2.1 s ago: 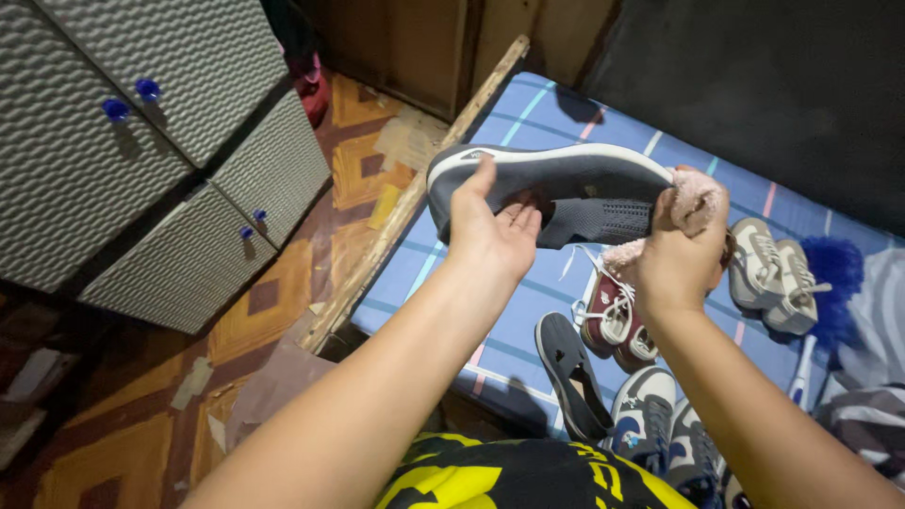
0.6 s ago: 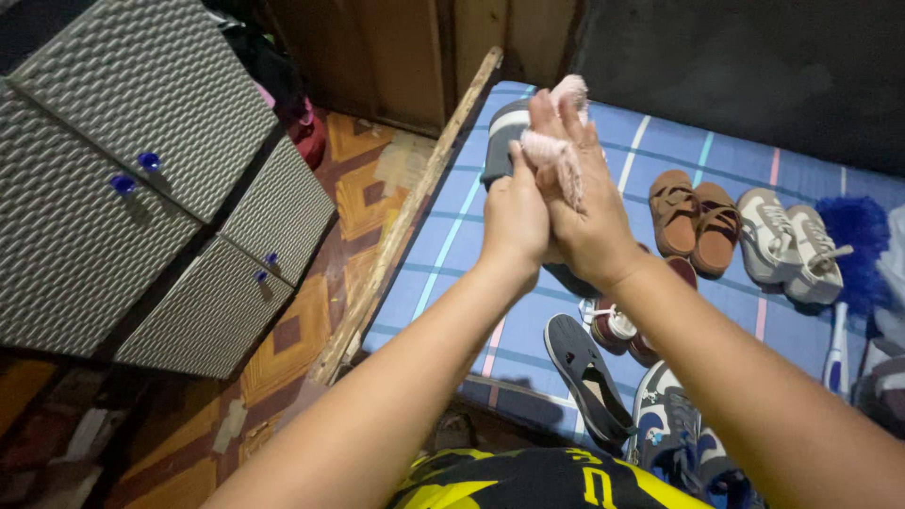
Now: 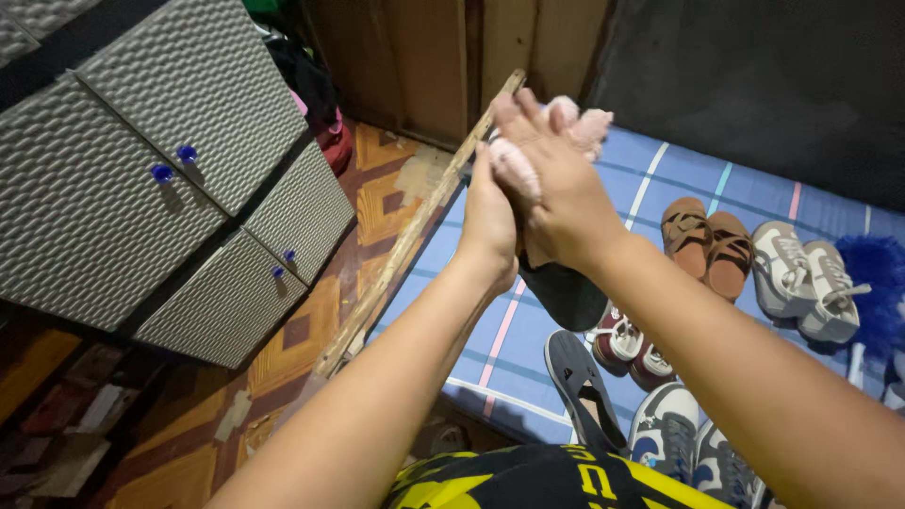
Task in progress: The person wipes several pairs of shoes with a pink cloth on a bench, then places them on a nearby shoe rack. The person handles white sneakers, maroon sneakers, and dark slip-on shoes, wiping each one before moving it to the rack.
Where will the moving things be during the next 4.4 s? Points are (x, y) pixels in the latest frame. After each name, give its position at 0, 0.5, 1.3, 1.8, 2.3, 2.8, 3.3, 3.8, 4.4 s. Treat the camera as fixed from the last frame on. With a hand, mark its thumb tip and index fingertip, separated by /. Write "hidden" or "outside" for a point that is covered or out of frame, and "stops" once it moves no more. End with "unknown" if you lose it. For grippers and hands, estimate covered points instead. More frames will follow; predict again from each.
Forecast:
dark gray slip-on shoe: (544, 247) (525, 218) (489, 237) (486, 226) (488, 173) (524, 234) (529, 268) (514, 281) (578, 374)
pink cloth: (549, 144) (622, 219) (565, 132) (495, 177) (505, 199) (492, 84) (572, 189) (598, 246) (594, 311)
left hand: (482, 141)/(539, 134) (457, 150)/(500, 151) (434, 146)/(478, 155) (433, 118)/(489, 127) (422, 85)/(472, 101) (481, 137)/(513, 161) (541, 165)/(556, 199) (566, 289)/(565, 291) (575, 353)/(568, 356)
right hand: (510, 178)/(506, 112) (634, 203)/(609, 184) (570, 145)/(536, 177) (493, 180)/(483, 134) (502, 206)/(524, 144) (476, 95)/(466, 74) (564, 211)/(564, 145) (580, 274)/(582, 251) (573, 305)/(565, 310)

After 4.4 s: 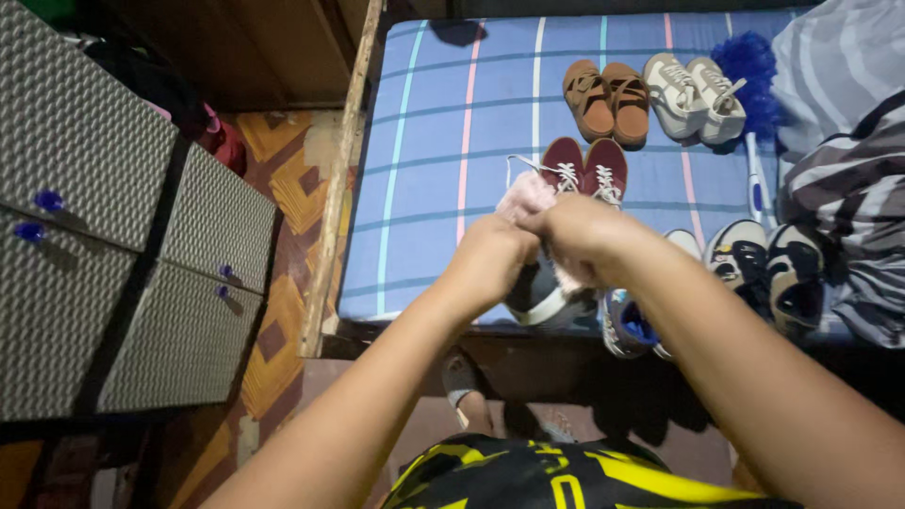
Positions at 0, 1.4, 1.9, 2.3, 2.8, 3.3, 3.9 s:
dark gray slip-on shoe: (540, 276) (506, 202) (417, 153) (451, 131) (445, 143) (418, 154) (415, 151)
pink cloth: (537, 212) (544, 158) (469, 180) (520, 171) (574, 30) (461, 46) (456, 38)
left hand: (531, 257)/(525, 262) (522, 250)/(516, 262) (385, 179)/(402, 168) (436, 128)/(471, 114) (390, 127)/(449, 99) (292, 92)/(470, 74) (268, 102)/(462, 82)
right hand: (515, 214)/(511, 223) (537, 188)/(541, 169) (439, 195)/(466, 141) (479, 178)/(485, 176) (536, 74)/(542, 28) (417, 80)/(406, 32) (433, 93)/(406, 77)

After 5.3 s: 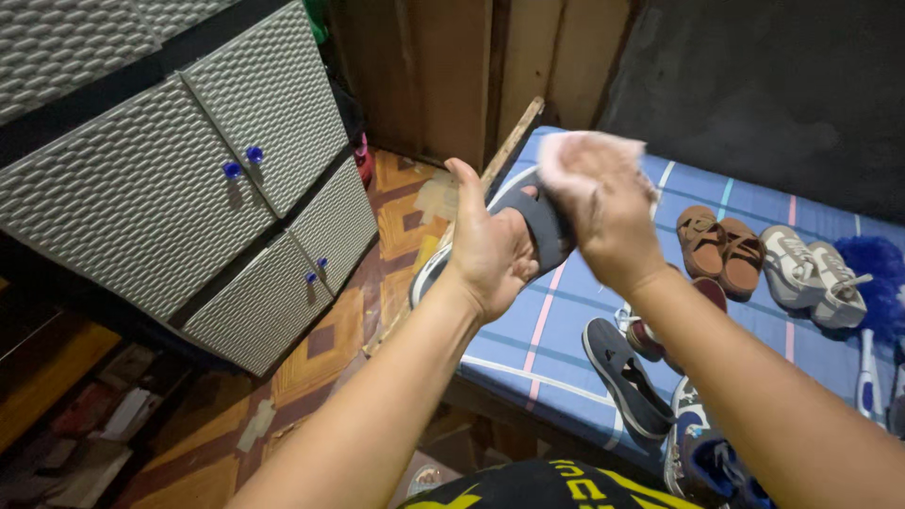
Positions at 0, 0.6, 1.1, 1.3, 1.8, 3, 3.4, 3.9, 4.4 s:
dark gray slip-on shoe: (523, 215) (517, 214) (504, 230) (502, 225) (491, 231) (488, 254) (501, 237) (499, 222) (529, 175)
pink cloth: (587, 163) (559, 182) (551, 185) (592, 169) (634, 153) (525, 220) (591, 197) (601, 176) (579, 113)
left hand: (444, 144)/(586, 175) (450, 159)/(566, 183) (554, 185)/(590, 200) (622, 268)/(596, 232) (598, 303)/(540, 216) (614, 352)/(567, 251) (587, 337)/(549, 288) (595, 295)/(572, 222) (482, 107)/(580, 117)
right hand: (551, 191)/(539, 165) (540, 212)/(526, 184) (539, 216)/(520, 203) (573, 163)/(552, 165) (628, 122)/(600, 146) (525, 239)/(516, 231) (572, 204)/(565, 202) (591, 183)/(593, 169) (564, 132)/(564, 83)

